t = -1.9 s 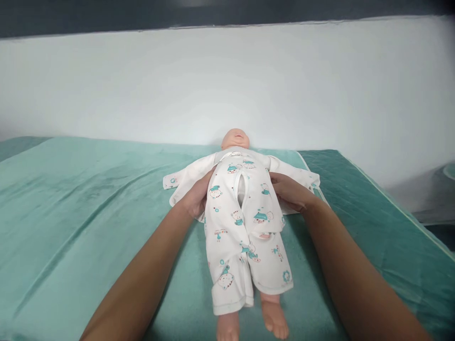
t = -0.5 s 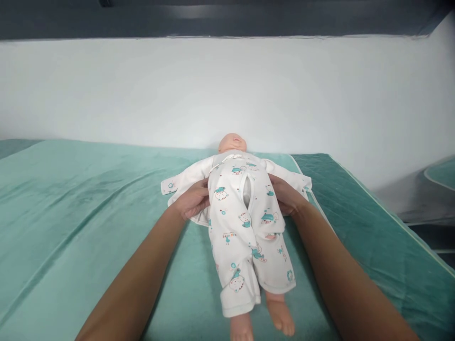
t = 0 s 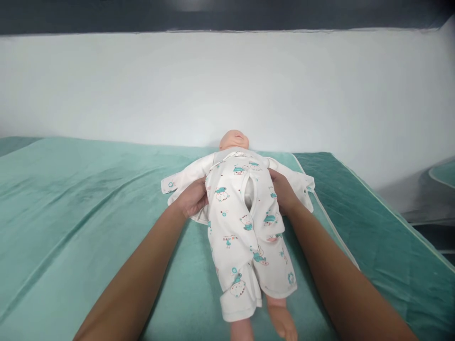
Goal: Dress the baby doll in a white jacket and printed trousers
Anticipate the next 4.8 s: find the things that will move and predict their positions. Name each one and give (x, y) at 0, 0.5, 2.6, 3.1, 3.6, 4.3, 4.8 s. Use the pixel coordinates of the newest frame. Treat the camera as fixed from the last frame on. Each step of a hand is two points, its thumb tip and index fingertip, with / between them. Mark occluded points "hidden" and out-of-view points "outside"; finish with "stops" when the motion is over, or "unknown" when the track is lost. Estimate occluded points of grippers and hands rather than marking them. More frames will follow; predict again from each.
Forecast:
printed baby trousers: (247, 229) (248, 229) (241, 235) (242, 234) (244, 237) (243, 235) (238, 235)
right hand: (255, 182)/(252, 174) (256, 184)/(252, 176) (250, 189)/(248, 184) (250, 185)/(248, 184) (251, 181)/(250, 183) (261, 175)/(257, 175) (258, 170)/(254, 166)

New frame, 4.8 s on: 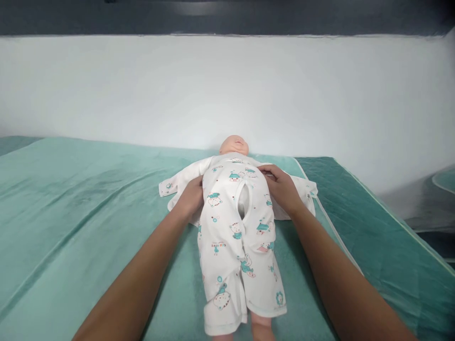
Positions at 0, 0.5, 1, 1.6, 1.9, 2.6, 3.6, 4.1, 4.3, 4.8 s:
printed baby trousers: (239, 242) (237, 238) (239, 236) (239, 232) (240, 229) (238, 240) (241, 240) (238, 235) (238, 235) (235, 229)
left hand: (215, 186)/(219, 180) (236, 162)/(231, 164) (226, 156)/(230, 156) (201, 239)/(204, 238) (200, 243)/(207, 241) outside outside (207, 233)/(215, 222) (216, 232)/(225, 224) (225, 231)/(227, 215)
right hand: (260, 175)/(256, 171) (251, 170)/(255, 172) (252, 163)/(250, 162) (282, 249)/(274, 240) (283, 246)/(276, 245) outside outside (278, 231)/(268, 219) (265, 230)/(255, 223) (255, 225)/(250, 218)

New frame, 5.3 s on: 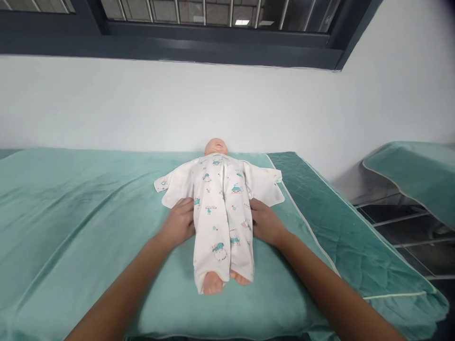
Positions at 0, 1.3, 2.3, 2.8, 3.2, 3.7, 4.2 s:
white baby jacket: (218, 168) (216, 178) (219, 184) stops
printed baby trousers: (223, 220) (224, 239) stops
left hand: (201, 214)/(199, 222) (211, 185)/(208, 190) (214, 152)/(216, 158) (217, 151)/(218, 153) (219, 152)/(218, 153) (217, 155)/(217, 153) (216, 161)/(217, 164)
right hand: (243, 218)/(241, 223) (232, 209)/(233, 209) (220, 155)/(226, 158) (222, 150)/(222, 154) (222, 151)/(221, 155) (217, 156)/(219, 154) (220, 166)/(224, 166)

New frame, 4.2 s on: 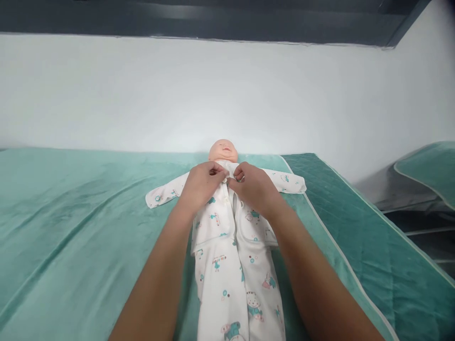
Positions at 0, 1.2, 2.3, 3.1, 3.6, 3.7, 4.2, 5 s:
left hand: (226, 173)/(227, 178) (231, 178)/(232, 181) (231, 183)/(231, 187) (229, 183)/(228, 176) (230, 184)/(228, 181) (230, 184)/(229, 182) (227, 186)/(228, 186) (227, 190)/(231, 190)

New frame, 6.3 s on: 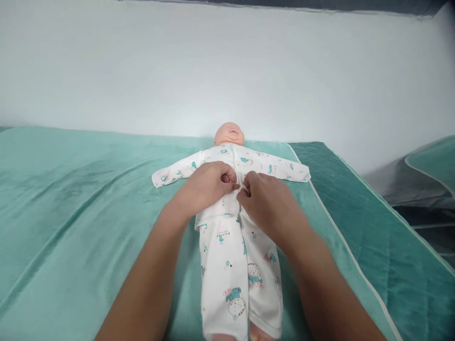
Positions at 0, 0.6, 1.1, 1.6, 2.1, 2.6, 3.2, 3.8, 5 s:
white baby jacket: (234, 184) (235, 184) (236, 183) (236, 183) (235, 183) (236, 182) (233, 183) (232, 181) (245, 206)
printed baby trousers: (240, 273) (240, 273) (240, 273) (240, 273) (240, 273) (240, 273) (240, 273) (240, 273) (242, 261)
left hand: (234, 185)/(234, 189) (240, 177)/(237, 180) (244, 179)/(235, 183) (238, 182)/(238, 184) (232, 184)/(236, 183) (234, 190)/(239, 178) (197, 162)/(204, 155) (155, 182)/(157, 168) outside/(224, 326)
right hand: (249, 191)/(251, 196) (243, 176)/(244, 185) (242, 171)/(243, 182) (240, 172)/(244, 182) (238, 183)/(242, 182) (239, 181)/(243, 180) (255, 163)/(251, 154) (300, 173)/(303, 169) outside

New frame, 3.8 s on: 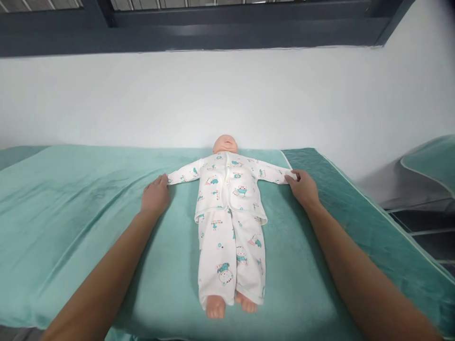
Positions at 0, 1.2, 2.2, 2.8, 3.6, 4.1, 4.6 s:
white baby jacket: (228, 184) (230, 196) (230, 196) (230, 196) (230, 196) (227, 179) (225, 171)
printed baby trousers: (232, 255) (234, 250) (232, 253) (235, 259) (233, 277) (229, 248) (226, 230)
left hand: (165, 185)/(166, 174) (212, 317)/(215, 291) (229, 318)/(244, 299) (237, 300)/(246, 297) (196, 274)/(199, 266) (212, 180)/(214, 176) (189, 168)/(193, 169)
right hand: (290, 176)/(293, 173) (253, 332)/(243, 311) (260, 303)/(255, 298) (262, 316)/(270, 318) (282, 296)/(279, 287) unknown

